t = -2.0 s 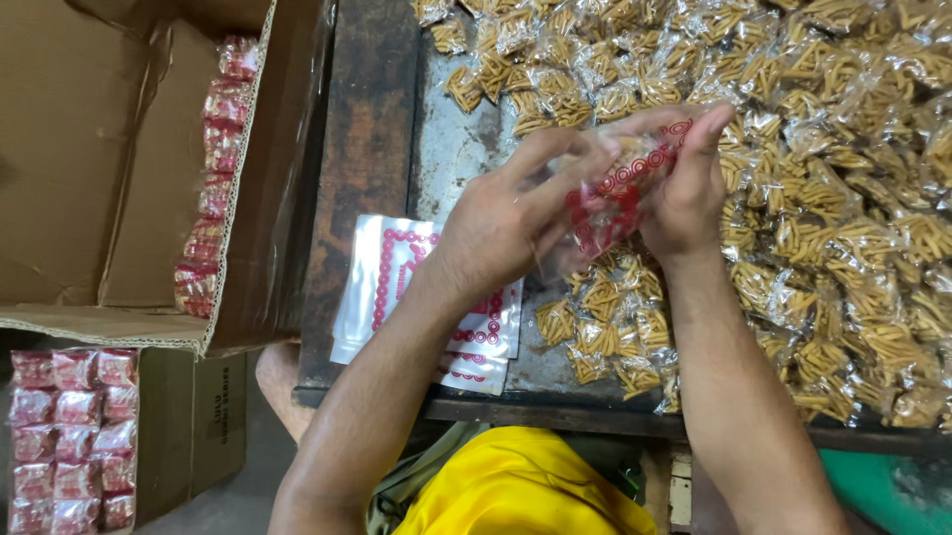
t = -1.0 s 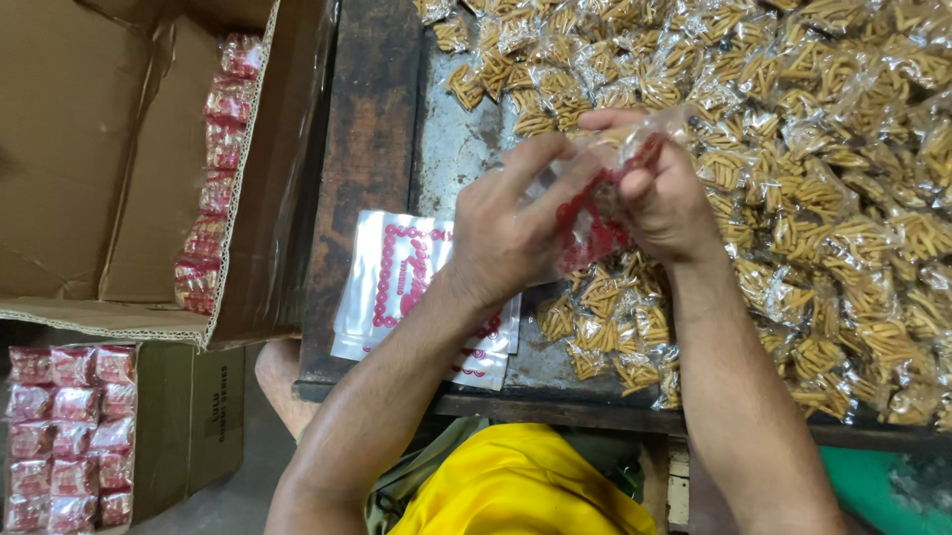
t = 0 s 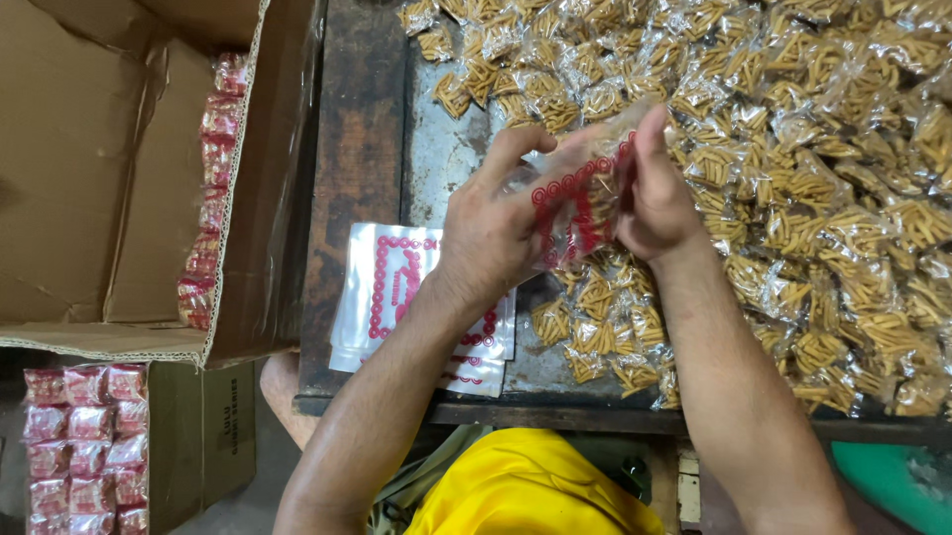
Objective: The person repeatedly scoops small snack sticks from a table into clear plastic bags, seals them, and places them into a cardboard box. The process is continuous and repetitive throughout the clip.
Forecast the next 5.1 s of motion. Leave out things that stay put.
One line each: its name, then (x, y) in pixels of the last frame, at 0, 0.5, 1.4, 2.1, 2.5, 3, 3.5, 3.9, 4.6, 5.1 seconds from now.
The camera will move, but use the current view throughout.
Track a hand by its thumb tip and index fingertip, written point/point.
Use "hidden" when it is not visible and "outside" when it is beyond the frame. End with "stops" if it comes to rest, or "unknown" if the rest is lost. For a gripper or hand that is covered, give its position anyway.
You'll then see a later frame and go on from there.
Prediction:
clear plastic bag with red print: (585, 196) (580, 205) (585, 201) (628, 195) (735, 154) (752, 134) (711, 147) (705, 146) (673, 157) (642, 167)
bunch of small snack stick packets: hidden hidden hidden hidden hidden hidden (548, 141) (493, 165) (486, 167) (469, 190)
left hand: (585, 207)/(574, 195) (577, 211)/(570, 187) (591, 215)/(593, 181) (600, 183)/(617, 145) (561, 90)/(556, 77) (532, 116)/(533, 109) (547, 162)/(568, 141) (503, 179)/(501, 178) (478, 191)/(505, 168) (459, 207)/(469, 196)
right hand: (666, 129)/(564, 165) (650, 120)/(563, 167) (643, 116)/(588, 151) (690, 108)/(640, 184) (753, 124)/(664, 128) (752, 113)/(683, 113) (729, 125)/(670, 126) (743, 106)/(667, 115) (744, 91)/(672, 117) (732, 93)/(647, 122)

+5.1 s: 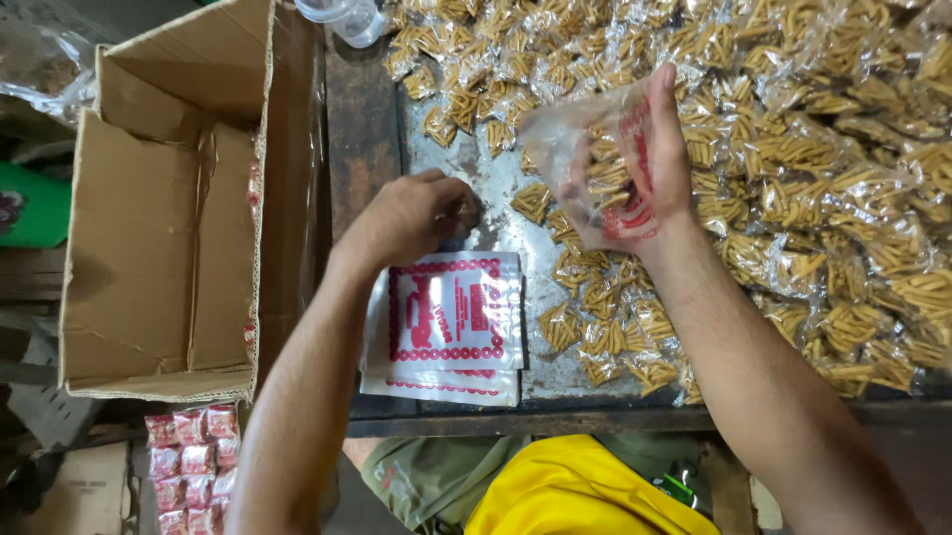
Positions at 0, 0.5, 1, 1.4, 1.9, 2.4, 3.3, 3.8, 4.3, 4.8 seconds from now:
clear plastic bag with red print: (599, 166) (591, 170) (570, 181) (567, 202) (560, 212) (576, 199) (629, 130) (614, 124) (608, 133) (598, 127)
bunch of small snack stick packets: (461, 213) (492, 183) (581, 178) hidden hidden hidden hidden hidden hidden hidden
bunch of small snack stick packets: hidden hidden hidden hidden hidden hidden (521, 218) (497, 170) (530, 168) (517, 194)
left hand: (454, 231)/(463, 218) (522, 223)/(492, 154) (559, 241)/(556, 221) (547, 250)/(558, 201) (523, 280)/(554, 260) (541, 258)/(555, 245) (529, 248)/(526, 214) (511, 181)/(504, 179) (529, 200)/(535, 178) (534, 216)/(523, 203)
right hand: (668, 82)/(597, 124) (676, 93)/(590, 131) (640, 98)/(592, 139) (606, 114)/(550, 165) (604, 119)/(551, 167) (647, 91)/(582, 154) (725, 56)/(620, 78) (718, 57)/(620, 77) (712, 63)/(624, 98) (697, 72)/(600, 81)

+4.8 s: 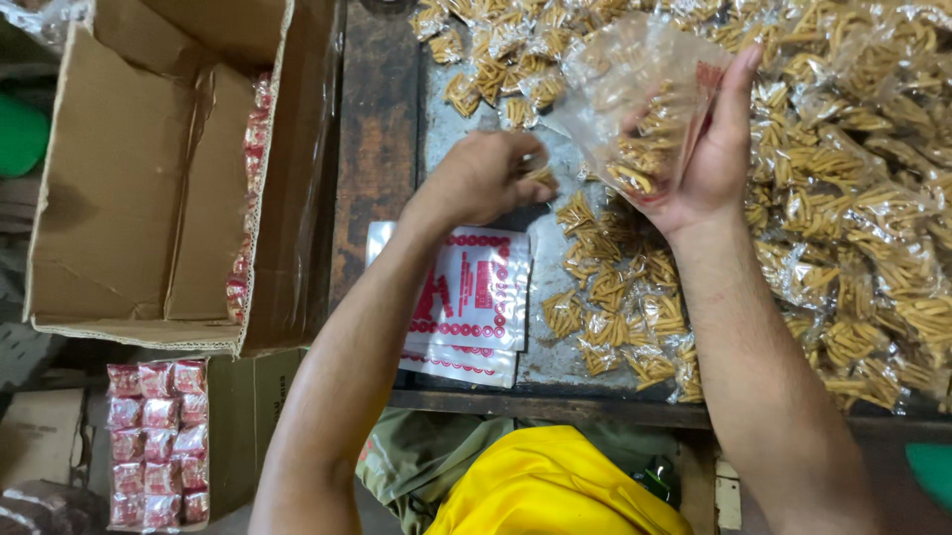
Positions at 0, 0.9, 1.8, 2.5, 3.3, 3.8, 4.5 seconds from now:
clear plastic bag with red print: (643, 111) (585, 176) (645, 164) (623, 161) (615, 181) (615, 189) (615, 191)
bunch of small snack stick packets: (537, 175) (591, 167) hidden hidden hidden hidden hidden
left hand: (551, 200)/(541, 186) (561, 205)/(579, 157) (475, 91)/(481, 86) (614, 207)/(609, 183) (558, 199)/(549, 210) (541, 220)/(547, 211) (586, 224)/(602, 184)
right hand: (759, 64)/(651, 63) (677, 93)/(602, 132) (730, 77)/(631, 119) (714, 78)/(633, 123) (725, 87)/(630, 136) (722, 91)/(629, 135) (719, 88)/(620, 136)

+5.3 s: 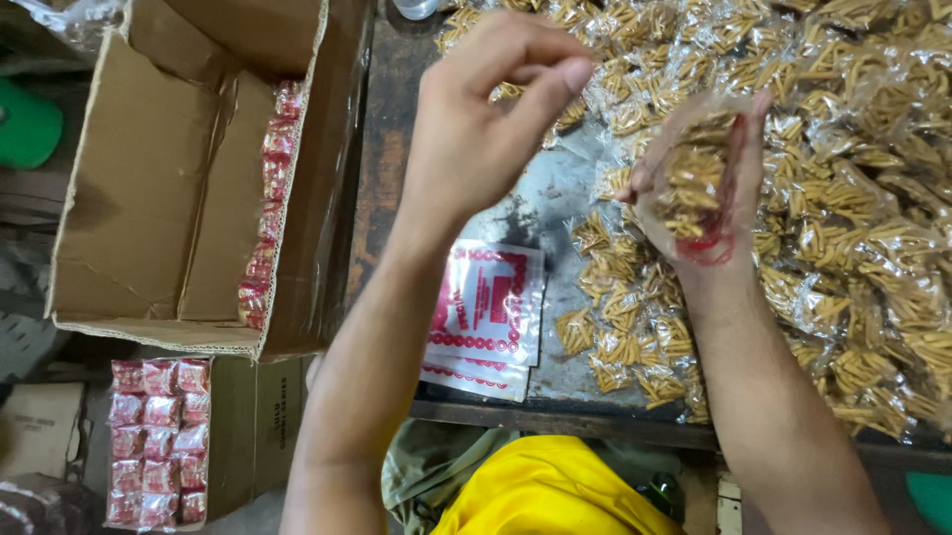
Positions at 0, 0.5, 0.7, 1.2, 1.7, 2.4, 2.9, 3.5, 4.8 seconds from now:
clear plastic bag with red print: (695, 178) (713, 170) (720, 169) (718, 175) (669, 187) (637, 200) (628, 204) (611, 142) outside
bunch of small snack stick packets: hidden (541, 164) (538, 135) (566, 124) (533, 136) (627, 186) hidden hidden hidden
left hand: (586, 73)/(589, 77) (540, 177)/(541, 167) (539, 147)/(541, 165) (553, 167)/(566, 141) (542, 173)/(542, 120) (622, 226)/(653, 156) (607, 187)/(615, 156) (586, 181)/(566, 120) outside
right hand: (774, 116)/(694, 163) (793, 101)/(718, 140) (797, 100)/(719, 127) (805, 101)/(716, 149) (786, 109)/(689, 112) (737, 125)/(639, 155) (700, 157)/(604, 167) (679, 182)/(619, 136) outside

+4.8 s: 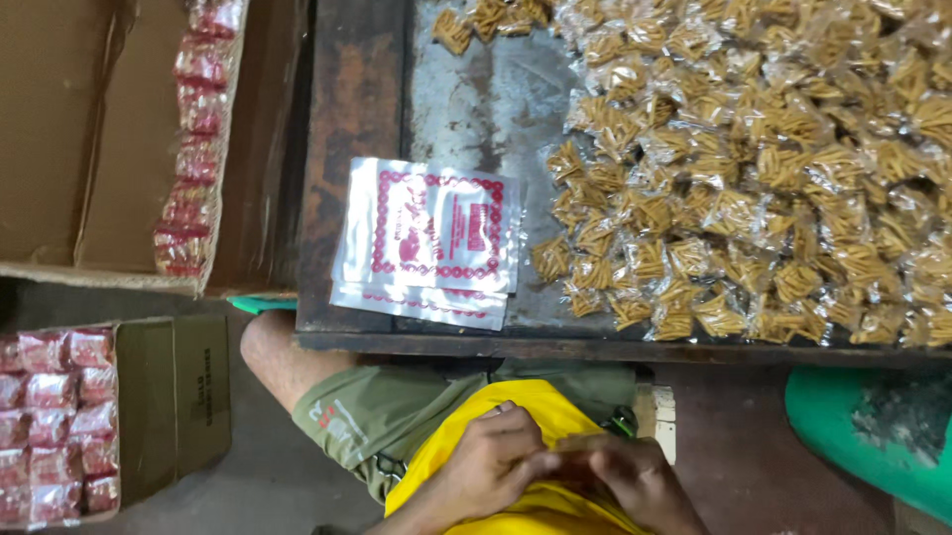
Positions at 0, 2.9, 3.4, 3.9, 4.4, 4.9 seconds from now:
clear plastic bag with red print: (573, 468) (260, 230) (285, 280) (243, 252) hidden hidden
left hand: (561, 464)/(538, 472) (235, 217)/(253, 207) (284, 271)/(286, 255) (258, 248)/(256, 245) outside (375, 6)/(368, 3)

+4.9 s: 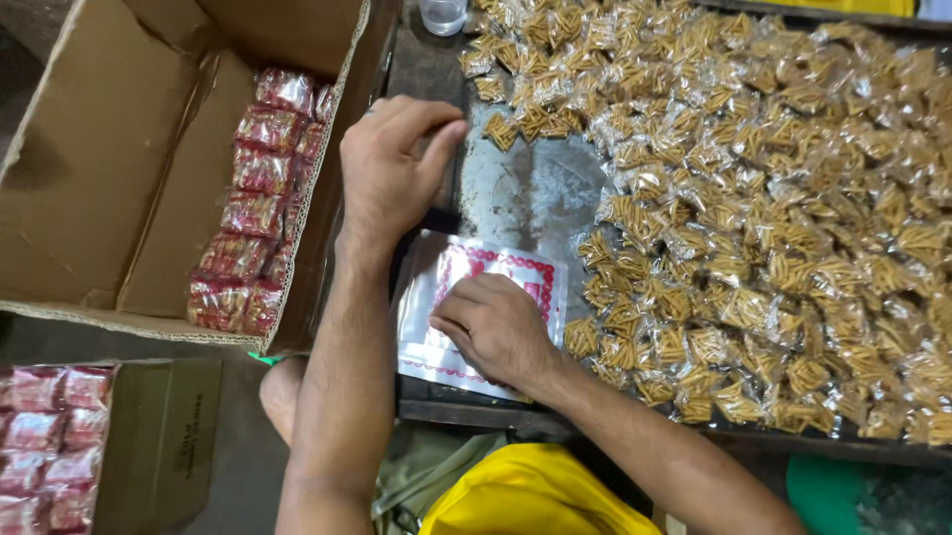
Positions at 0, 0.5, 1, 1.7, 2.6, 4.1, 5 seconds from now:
clear plastic bag with red print: (483, 300) (485, 281) (529, 202) (544, 164) (556, 172) (806, 211) (657, 144)
left hand: (466, 130)/(459, 127) (413, 111)/(419, 113) (521, 197)/(519, 135) (594, 209)/(580, 176) (542, 178)/(559, 179) (730, 381)/(766, 333) (534, 145)/(523, 127)
right hand: (428, 330)/(438, 328) (451, 307)/(451, 330) (600, 186)/(601, 152) (574, 187)/(584, 197) (571, 195)/(576, 200) outside/(929, 230) (741, 163)/(704, 152)

